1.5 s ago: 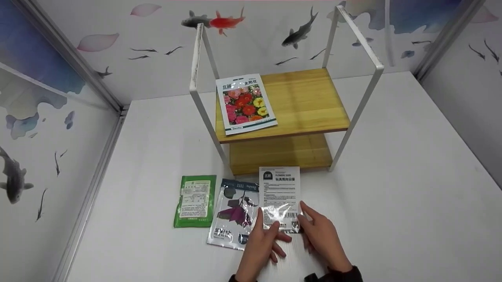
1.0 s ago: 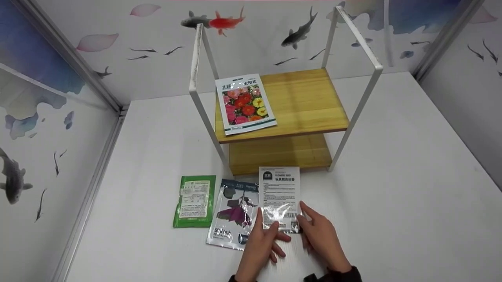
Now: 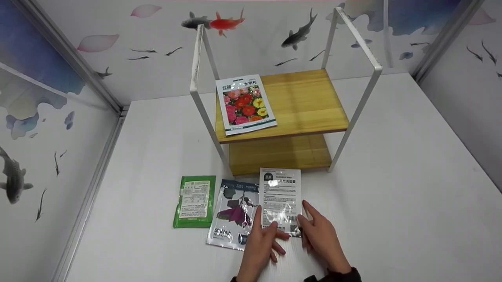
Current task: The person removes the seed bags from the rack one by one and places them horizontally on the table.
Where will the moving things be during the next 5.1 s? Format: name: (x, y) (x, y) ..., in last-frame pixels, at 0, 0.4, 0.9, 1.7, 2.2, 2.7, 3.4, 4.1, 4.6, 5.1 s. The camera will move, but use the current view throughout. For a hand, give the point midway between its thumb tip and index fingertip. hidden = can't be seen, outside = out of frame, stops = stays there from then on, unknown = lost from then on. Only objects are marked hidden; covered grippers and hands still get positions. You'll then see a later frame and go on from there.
left hand: (271, 212) (284, 220) (289, 230) (286, 220) (278, 207) (252, 184) (251, 161) (251, 139) (249, 136) (252, 141)
right hand: (303, 208) (305, 207) (311, 202) (306, 201) (303, 190) (298, 180) (281, 155) (268, 137) (263, 136) (268, 137)

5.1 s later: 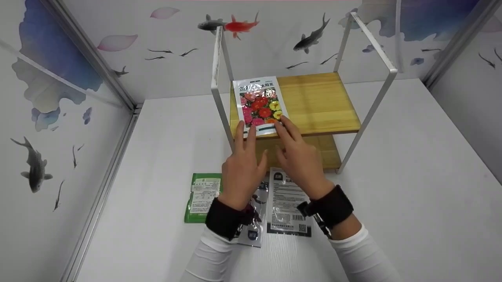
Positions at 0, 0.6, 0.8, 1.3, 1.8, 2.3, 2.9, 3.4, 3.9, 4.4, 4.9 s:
seed bag with colorful flower picture: (260, 107) (266, 113) (268, 116) (272, 120) (279, 130) (280, 139) (293, 150) (303, 160) (313, 168) (319, 179) (328, 185)
left hand: (264, 139) (260, 138) (261, 140) (260, 147) (265, 159) (268, 172) (281, 184) (290, 195) (300, 202) (307, 210) (318, 218)
right hand: (280, 135) (284, 136) (286, 137) (291, 146) (300, 157) (304, 168) (317, 181) (327, 191) (335, 200) (341, 210) (349, 214)

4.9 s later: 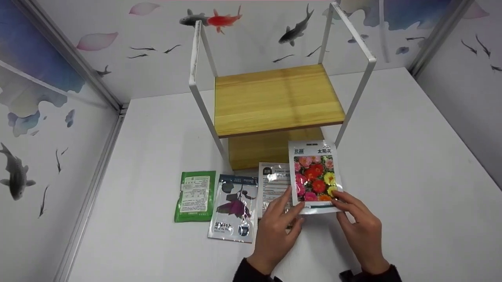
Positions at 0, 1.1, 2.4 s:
seed bag with colorful flower picture: (315, 177) (319, 190) (322, 195)
left hand: (306, 211) (312, 226) (318, 225)
right hand: (337, 205) (339, 220) (338, 227)

